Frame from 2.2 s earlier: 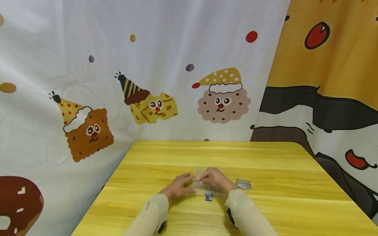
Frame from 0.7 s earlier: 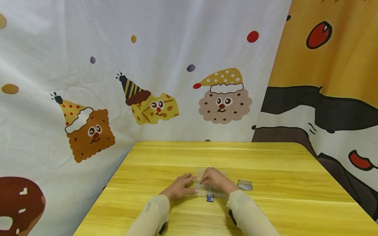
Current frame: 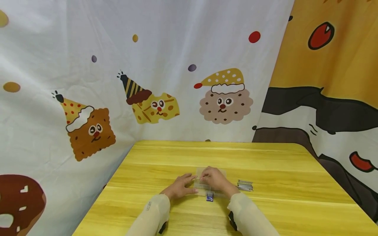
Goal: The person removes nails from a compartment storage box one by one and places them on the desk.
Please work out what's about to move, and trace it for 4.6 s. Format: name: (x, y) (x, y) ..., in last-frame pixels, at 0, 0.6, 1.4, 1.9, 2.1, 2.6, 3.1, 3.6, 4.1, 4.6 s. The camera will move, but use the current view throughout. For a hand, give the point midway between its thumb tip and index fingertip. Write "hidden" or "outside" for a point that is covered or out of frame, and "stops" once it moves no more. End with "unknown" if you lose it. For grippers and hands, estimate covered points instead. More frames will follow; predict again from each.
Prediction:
long silver nail: (200, 179) (214, 171) (244, 180) (244, 181) (244, 181) (244, 182) (243, 181) hidden hidden hidden
right hand: (202, 181) (215, 173) (243, 181) (247, 185) (248, 186) (248, 186) (246, 183) (241, 180) (236, 179) (230, 180)

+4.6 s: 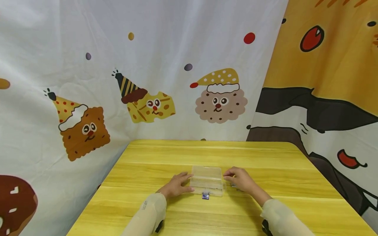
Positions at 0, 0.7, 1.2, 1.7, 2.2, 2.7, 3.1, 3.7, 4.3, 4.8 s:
right hand: (225, 178) (215, 181) (214, 185) (213, 186) (215, 188) (213, 186) (211, 186) (212, 190) stops

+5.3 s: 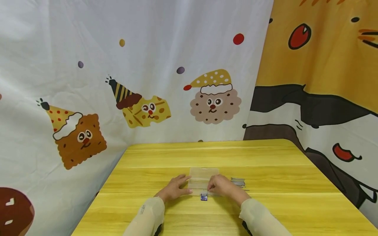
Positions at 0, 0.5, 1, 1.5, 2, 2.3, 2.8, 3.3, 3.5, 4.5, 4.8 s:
short dark nail: hidden (208, 190) (209, 181) (215, 180) (232, 190) (234, 196) (233, 199) stops
right hand: (210, 192) (210, 193) (209, 185) (216, 182) (233, 193) (236, 197) (234, 200) (234, 201) (234, 201) (228, 186) (221, 185)

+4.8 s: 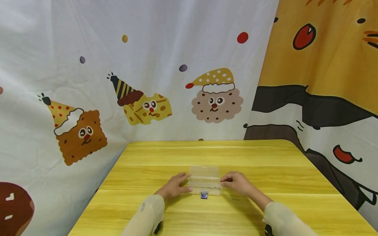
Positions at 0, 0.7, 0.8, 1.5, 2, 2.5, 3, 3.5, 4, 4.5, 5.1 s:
short dark nail: hidden hidden hidden hidden hidden hidden hidden hidden (208, 190) (209, 182) (212, 180)
right hand: (222, 184) (213, 182) (212, 182) (210, 187) (210, 190) (210, 191) (211, 191) (210, 191) (210, 191) (210, 184) (213, 182)

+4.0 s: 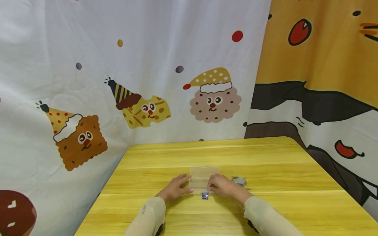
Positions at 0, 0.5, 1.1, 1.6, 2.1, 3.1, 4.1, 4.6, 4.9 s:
short dark nail: (209, 190) (209, 182) (212, 180) (225, 181) (236, 190) (237, 200) stops
right hand: (210, 191) (210, 184) (213, 182) (226, 182) (237, 192) (238, 202) (232, 190) (223, 184) (217, 184)

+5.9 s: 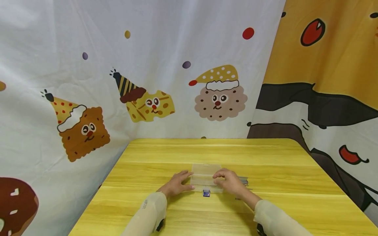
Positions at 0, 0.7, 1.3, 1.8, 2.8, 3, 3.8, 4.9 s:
short dark nail: hidden hidden hidden hidden hidden hidden (211, 187) (214, 179)
right hand: (215, 181) (212, 186) (213, 188) (213, 188) (213, 189) (213, 189) (212, 189) (215, 181)

